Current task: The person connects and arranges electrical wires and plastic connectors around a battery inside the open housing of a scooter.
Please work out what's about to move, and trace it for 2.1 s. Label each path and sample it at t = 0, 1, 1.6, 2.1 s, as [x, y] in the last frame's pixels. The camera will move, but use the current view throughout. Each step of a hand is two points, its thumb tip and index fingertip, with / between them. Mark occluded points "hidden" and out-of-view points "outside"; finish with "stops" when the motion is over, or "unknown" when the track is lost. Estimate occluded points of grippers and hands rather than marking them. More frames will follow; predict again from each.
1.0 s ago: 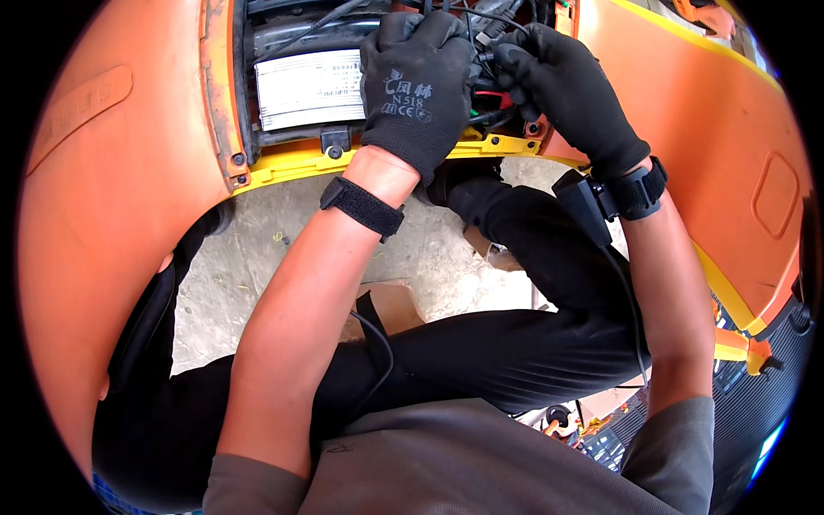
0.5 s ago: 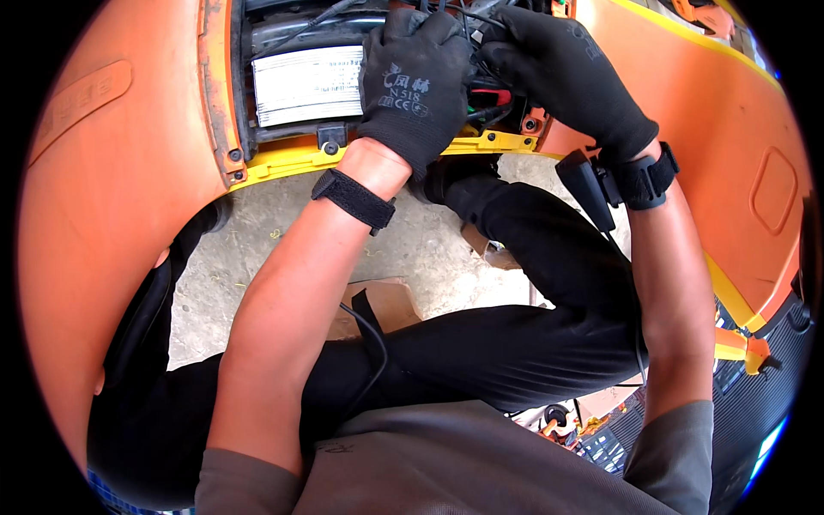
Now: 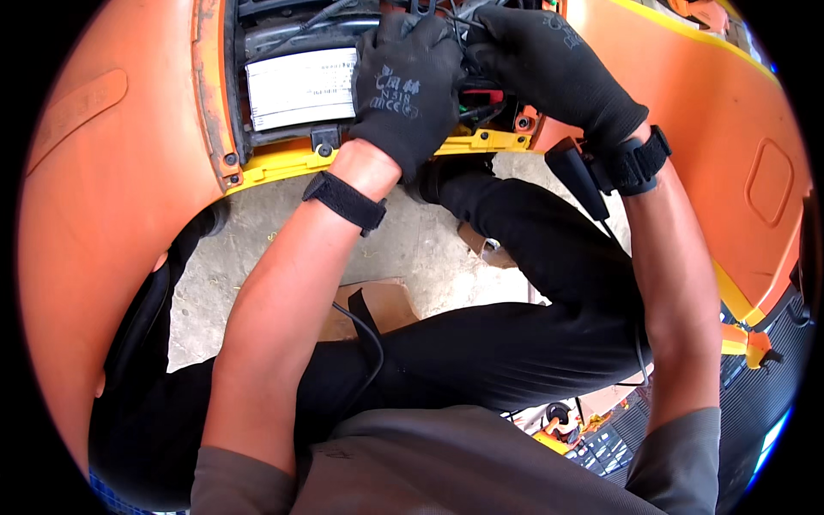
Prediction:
black wire bundle with plastic connectors: [462, 30] [451, 26] [469, 35] [476, 18]
left hand: [443, 67]/[448, 59] [437, 66]/[440, 52] [445, 60]/[444, 18] [461, 43]/outside
right hand: [486, 47]/[482, 39] [454, 49]/[443, 38] [497, 42]/[499, 42] [487, 14]/[488, 35]

